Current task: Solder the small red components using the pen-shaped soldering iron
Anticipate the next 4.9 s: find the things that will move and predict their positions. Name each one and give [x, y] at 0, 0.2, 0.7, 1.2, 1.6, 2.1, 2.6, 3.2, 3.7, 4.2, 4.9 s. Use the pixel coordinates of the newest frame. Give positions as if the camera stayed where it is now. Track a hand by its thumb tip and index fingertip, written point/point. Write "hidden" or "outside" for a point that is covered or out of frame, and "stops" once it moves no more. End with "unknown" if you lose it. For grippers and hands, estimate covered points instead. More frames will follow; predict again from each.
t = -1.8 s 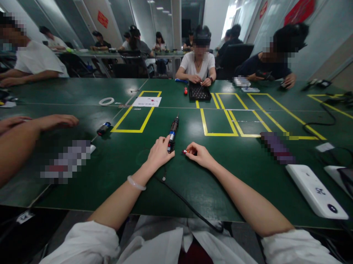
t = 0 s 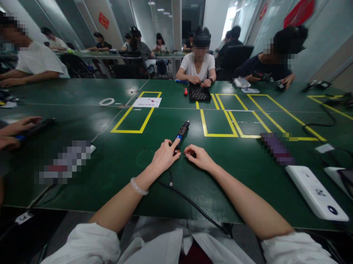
black and blue pen-shaped corded tool: [180, 137] [166, 132] [124, 130] stops
left hand: [179, 153]/[179, 139] [166, 146]/[165, 134] [129, 139]/[123, 132] [127, 140]/[121, 138] [135, 134]/[132, 133] [183, 156]/[186, 151] [185, 158]/[184, 153] [184, 155]/[184, 153] stops

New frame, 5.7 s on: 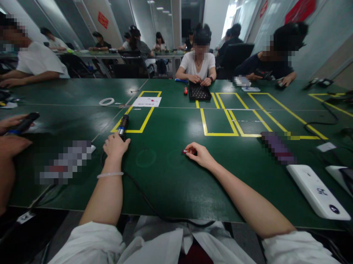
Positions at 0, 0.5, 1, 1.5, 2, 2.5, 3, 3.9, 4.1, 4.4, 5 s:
black and blue pen-shaped corded tool: [122, 131] [128, 130] [170, 134] [185, 140] [184, 140] [185, 139] [169, 132] [133, 127] [133, 126] [133, 125] [131, 128]
small red component with metal tip: [185, 151] [184, 152] [186, 149] [184, 152] [183, 153] hidden hidden hidden [131, 136] [132, 133] [183, 152]
left hand: [130, 138]/[119, 133] [137, 141]/[128, 136] [171, 149]/[169, 137] [182, 158]/[183, 143] [184, 157]/[183, 142] [185, 154]/[183, 141] [168, 144]/[165, 134] [134, 137]/[129, 130] [134, 138]/[130, 134] [136, 133]/[134, 133] [182, 154]/[184, 149]

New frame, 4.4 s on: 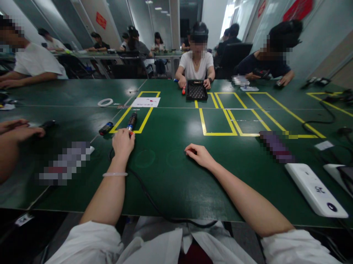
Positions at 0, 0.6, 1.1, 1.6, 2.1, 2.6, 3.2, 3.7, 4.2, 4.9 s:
small red component with metal tip: [131, 133] [182, 153] stops
left hand: [134, 134]/[132, 134] [181, 154]/[182, 149] [183, 155]/[183, 152] [183, 155]/[183, 153] [183, 155]/[184, 152] [181, 155]/[184, 151] [181, 155]/[184, 150] [181, 155]/[185, 151] [163, 139]/[163, 134] [139, 139]/[131, 136]

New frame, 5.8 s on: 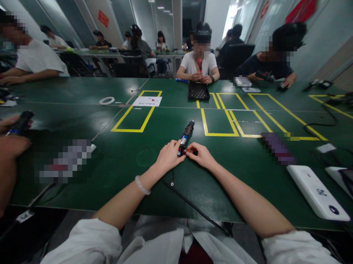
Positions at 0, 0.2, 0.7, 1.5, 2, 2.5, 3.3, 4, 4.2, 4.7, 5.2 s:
black and blue pen-shaped corded tool: [185, 138] [186, 138] [186, 138] [159, 126] [131, 126] [131, 127] stops
small red component with metal tip: [185, 152] [184, 152] [183, 152] hidden hidden [128, 137] [184, 152] stops
left hand: [184, 155]/[182, 142] [184, 155]/[182, 142] [185, 154]/[184, 141] [160, 139]/[159, 129] [132, 137]/[129, 130] [131, 138]/[126, 136] [184, 154]/[185, 148] stops

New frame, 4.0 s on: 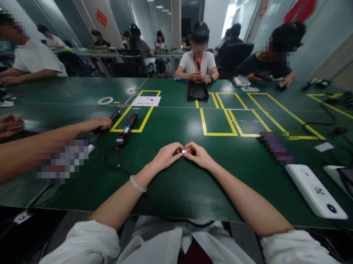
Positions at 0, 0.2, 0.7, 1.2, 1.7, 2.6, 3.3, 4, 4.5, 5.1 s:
black and blue pen-shaped corded tool: [127, 129] [127, 129] [127, 129] [127, 129] [127, 129] [129, 127] [132, 129] [176, 138] [181, 140] [181, 141]
left hand: [184, 154]/[184, 152] [183, 153]/[185, 150] [184, 152]/[184, 150] [183, 153]/[184, 151] [183, 152]/[184, 151] [135, 140]/[126, 132] [137, 139]/[131, 134] [175, 153]/[174, 139] [182, 158]/[182, 142] [183, 159]/[182, 142]

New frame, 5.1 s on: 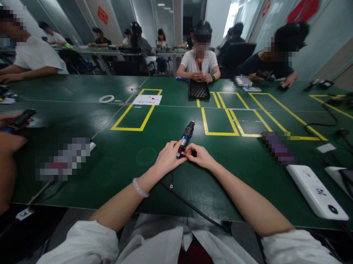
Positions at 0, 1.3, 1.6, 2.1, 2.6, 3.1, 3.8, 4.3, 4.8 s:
black and blue pen-shaped corded tool: [185, 139] [133, 127] [131, 127] stops
small red component with metal tip: [184, 153] hidden [129, 137] [137, 130] [184, 152] stops
left hand: [185, 158]/[184, 141] [134, 138]/[128, 130] [132, 139]/[126, 133] [140, 132]/[138, 131] [183, 155]/[185, 148] [185, 156]/[184, 150] [184, 154]/[184, 151] [185, 155]/[187, 151] [183, 150]/[183, 149]

